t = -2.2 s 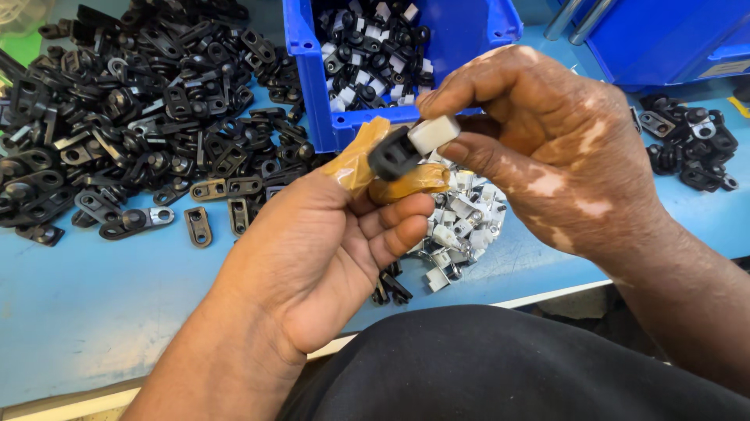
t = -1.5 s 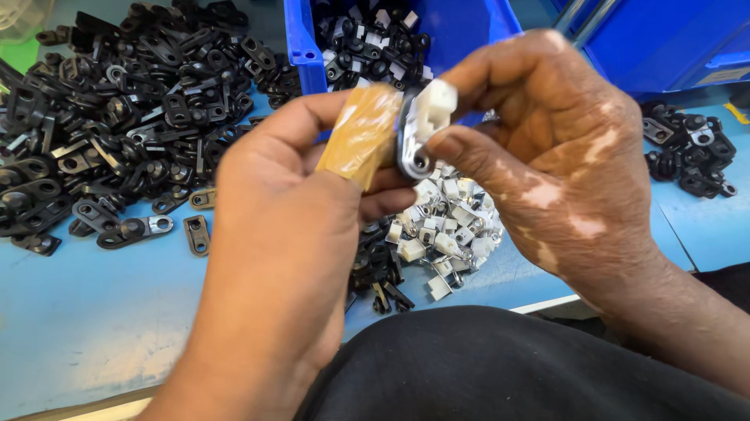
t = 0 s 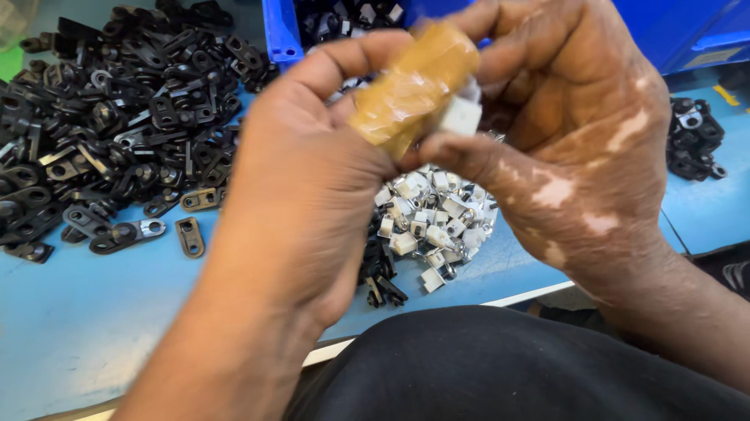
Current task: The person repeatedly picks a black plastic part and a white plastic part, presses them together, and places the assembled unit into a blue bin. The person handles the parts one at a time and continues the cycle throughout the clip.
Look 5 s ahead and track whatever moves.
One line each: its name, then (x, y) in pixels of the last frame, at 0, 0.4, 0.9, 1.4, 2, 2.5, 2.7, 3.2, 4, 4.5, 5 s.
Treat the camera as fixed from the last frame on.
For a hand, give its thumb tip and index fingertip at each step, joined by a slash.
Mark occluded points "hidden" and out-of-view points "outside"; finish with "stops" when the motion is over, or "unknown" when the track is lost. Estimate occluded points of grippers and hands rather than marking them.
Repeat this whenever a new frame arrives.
black plastic link: hidden (471, 71) (444, 142) hidden hidden hidden hidden hidden hidden hidden hidden
white plastic block with metal tab: (461, 115) (482, 102) (458, 157) (387, 65) hidden hidden hidden hidden hidden hidden hidden
black plastic link: hidden hidden hidden (276, 199) (362, 190) (420, 157) (419, 140) (413, 96) (420, 122) (426, 94) (432, 64)
white plastic block with metal tab: hidden hidden hidden hidden (429, 150) (441, 126) (437, 111) (438, 82) (458, 89) (487, 101) (489, 79)
left hand: (411, 138)/(390, 89) (430, 128)/(413, 85) (385, 194)/(394, 120) (277, 218)/(269, 195) (342, 202)/(336, 168) (387, 172)/(396, 137) (370, 133)/(394, 143) (401, 146)/(383, 84) (385, 117)/(378, 78) (390, 115)/(371, 86) (407, 94)/(388, 46)
right hand: (430, 145)/(479, 76) (452, 142)/(495, 94) (438, 193)/(470, 140) (427, 187)/(425, 172) (422, 163)/(414, 146) (437, 139)/(433, 108) (456, 139)/(452, 100) (446, 119)/(445, 70) (434, 109)/(481, 72) (434, 108)/(441, 90) (448, 101)/(468, 67)

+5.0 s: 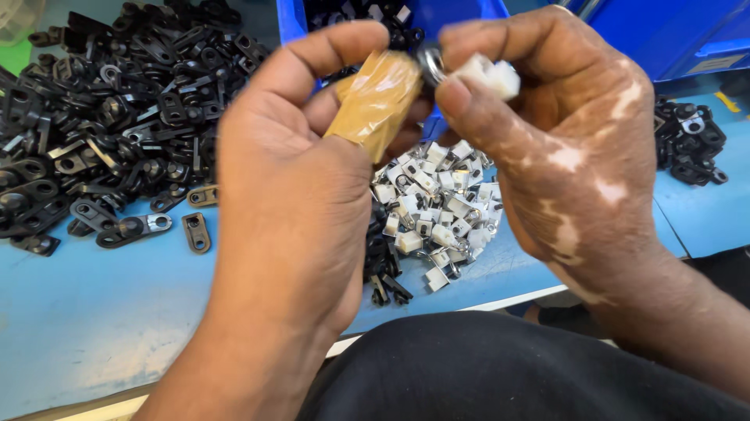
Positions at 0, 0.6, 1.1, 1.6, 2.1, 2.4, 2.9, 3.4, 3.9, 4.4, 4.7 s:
black plastic link: (429, 64) (448, 80) hidden hidden hidden hidden hidden hidden hidden hidden hidden
white plastic block with metal tab: (486, 80) (458, 103) hidden hidden hidden hidden hidden hidden hidden hidden hidden
black plastic link: hidden hidden hidden hidden (399, 123) (442, 140) (420, 136) (445, 126) (425, 53) (446, 102) (451, 106)
white plastic block with metal tab: hidden hidden hidden (412, 175) (435, 124) (439, 90) (446, 101) (489, 70) (486, 61) (455, 127) (465, 124)
left hand: (404, 94)/(385, 46) (409, 122)/(407, 45) (333, 191)/(318, 182) (333, 179)/(336, 154) (368, 133)/(403, 137) (413, 131)/(415, 80) (402, 113)/(397, 89) (413, 110)/(392, 67) (411, 68)/(385, 10) (422, 96)/(424, 21) (401, 143)/(399, 82)
right hand: (445, 101)/(465, 67) (441, 140)/(498, 96) (455, 155)/(465, 91) (410, 190)/(411, 169) (446, 138)/(450, 97) (436, 100)/(425, 64) (450, 134)/(477, 75) (456, 99)/(484, 60) (457, 83)/(462, 58) (426, 171)/(480, 86) (435, 171)/(494, 100)

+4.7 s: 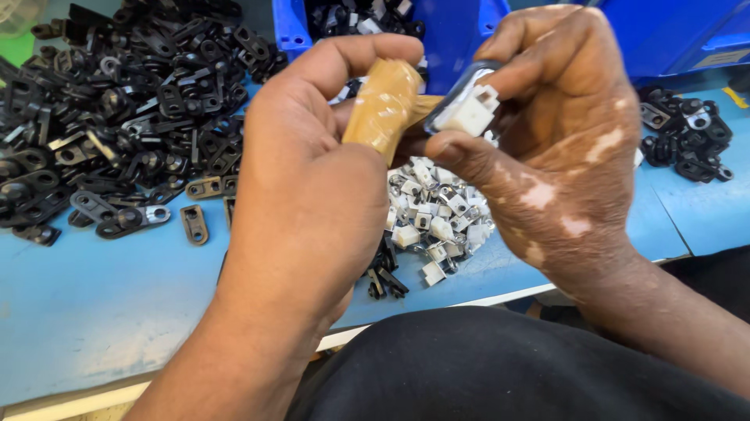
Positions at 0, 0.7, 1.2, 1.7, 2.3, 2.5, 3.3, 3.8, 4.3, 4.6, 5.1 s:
black plastic link: (458, 94) (362, 281) (360, 282) (359, 283) hidden hidden hidden hidden hidden hidden hidden
white plastic block with metal tab: (472, 112) (367, 280) (360, 274) (354, 268) hidden hidden hidden hidden hidden hidden hidden
black plastic link: hidden hidden hidden hidden hidden (351, 285) (408, 151) (424, 133) (446, 108) (458, 116) (450, 74)
white plastic block with metal tab: (432, 272) (432, 272) (432, 272) (432, 272) (438, 277) (471, 248) (447, 149) (438, 86) (475, 75) (517, 61) (523, 53)
left hand: (406, 130)/(406, 68) (309, 222)/(331, 197) (259, 295)/(267, 261) (320, 336)/(304, 306) (310, 318)/(319, 279) (320, 336)/(340, 252) (379, 169)/(409, 173) (401, 137)/(389, 73) (422, 116)/(409, 76) (430, 91)/(417, 61) (431, 70)/(418, 17)
right hand: (441, 157)/(503, 85) (456, 156)/(467, 156) (367, 331)/(340, 304) (370, 291)/(341, 253) (441, 290)/(434, 266) (449, 284)/(457, 247) (459, 166)/(458, 123) (450, 124)/(443, 78) (475, 121)/(508, 81) (483, 88)/(503, 53) (481, 78)/(483, 65)

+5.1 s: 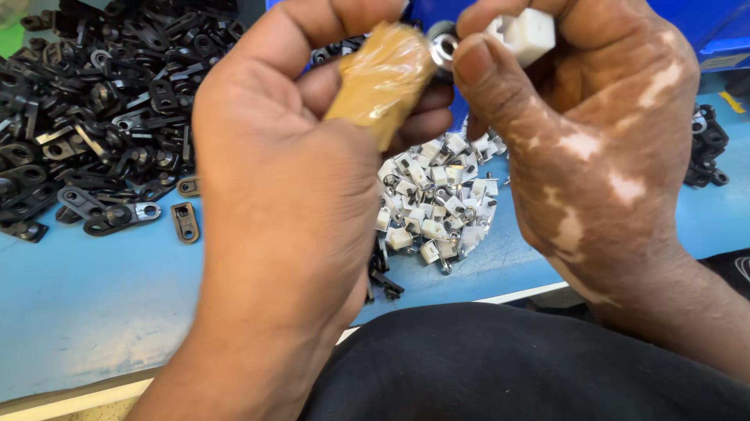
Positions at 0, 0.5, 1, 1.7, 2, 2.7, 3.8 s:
black plastic link: (441, 49) (493, 42) (483, 49) hidden hidden hidden hidden
white plastic block with metal tab: (521, 35) (489, 97) (484, 91) hidden hidden hidden hidden
black plastic link: hidden hidden hidden hidden hidden (399, 197) (439, 122)
white plastic block with metal tab: hidden hidden hidden hidden hidden (467, 186) (448, 87)
left hand: (421, 44)/outside (455, 55)/(435, 3) (434, 96)/(425, 45) (401, 276)/(405, 256) (344, 177)/(346, 138) (370, 181)/(395, 161) (399, 134)/(412, 85)
right hand: (474, 54)/(477, 41) (437, 121)/(500, 44) (453, 147)/(517, 89) (449, 234)/(449, 203) (435, 235)/(436, 225) (472, 210)/(459, 188) (459, 118)/(454, 68)

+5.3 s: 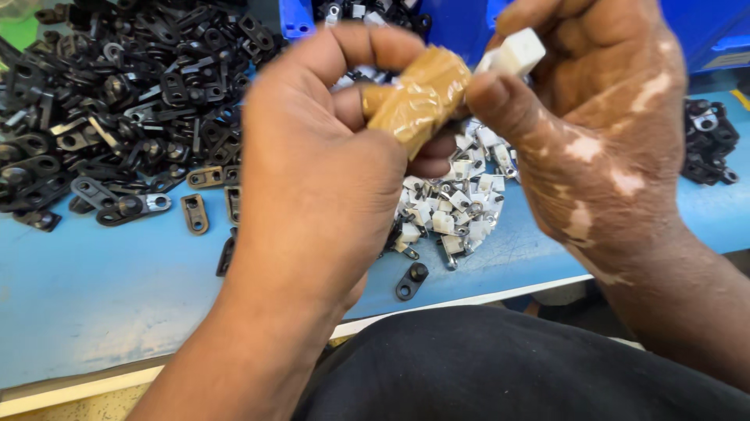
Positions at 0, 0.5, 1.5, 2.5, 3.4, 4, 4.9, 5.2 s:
white plastic block with metal tab: (512, 56) (500, 46) (437, 26) hidden hidden hidden hidden hidden
black plastic link: (411, 281) (411, 281) (411, 281) (429, 165) (501, 119) hidden hidden (510, 31)
white plastic block with metal tab: hidden hidden hidden (477, 149) (489, 105) (498, 68) (545, 23) (530, 38)
left hand: (449, 66)/(433, 36) (443, 46)/outside (375, 212)/(379, 180) (386, 172)/(398, 161) (459, 99)/(468, 86) (431, 103)/(450, 82) (481, 63)/outside outside
right hand: (497, 85)/(521, 62) (470, 76)/(471, 44) (466, 141)/(471, 99) (485, 167)/(492, 137) (495, 115)/(497, 67) (495, 64)/(490, 16) (525, 60)/(567, 14) (528, 63)/(584, 20)

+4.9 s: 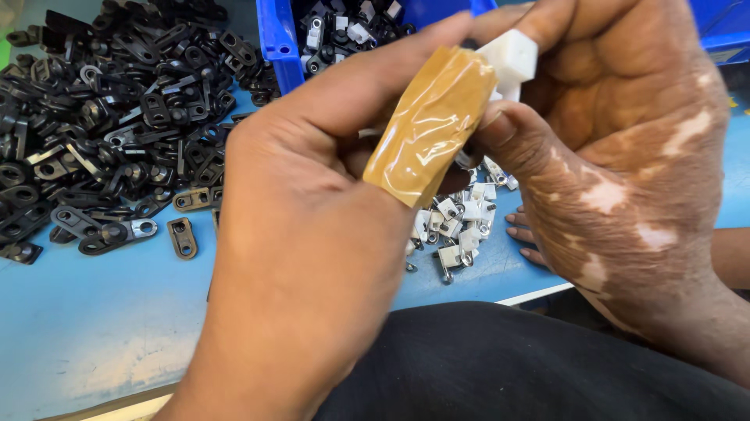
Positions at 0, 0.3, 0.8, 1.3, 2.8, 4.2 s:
black plastic link: (466, 152) (456, 106) hidden hidden hidden hidden
white plastic block with metal tab: (506, 61) (494, 73) (526, 75) (537, 48) (366, 25) hidden
left hand: (442, 114)/(449, 40) (444, 56)/(439, 4) (449, 94)/(422, 46) (406, 105)/(391, 67) (384, 250)/(369, 220) (377, 177)/(400, 180)
right hand: (482, 114)/(520, 65) (487, 111)/(538, 67) (491, 89)/(522, 46) (494, 72)/(501, 55) (461, 154)/(467, 120) (429, 179)/(410, 145)

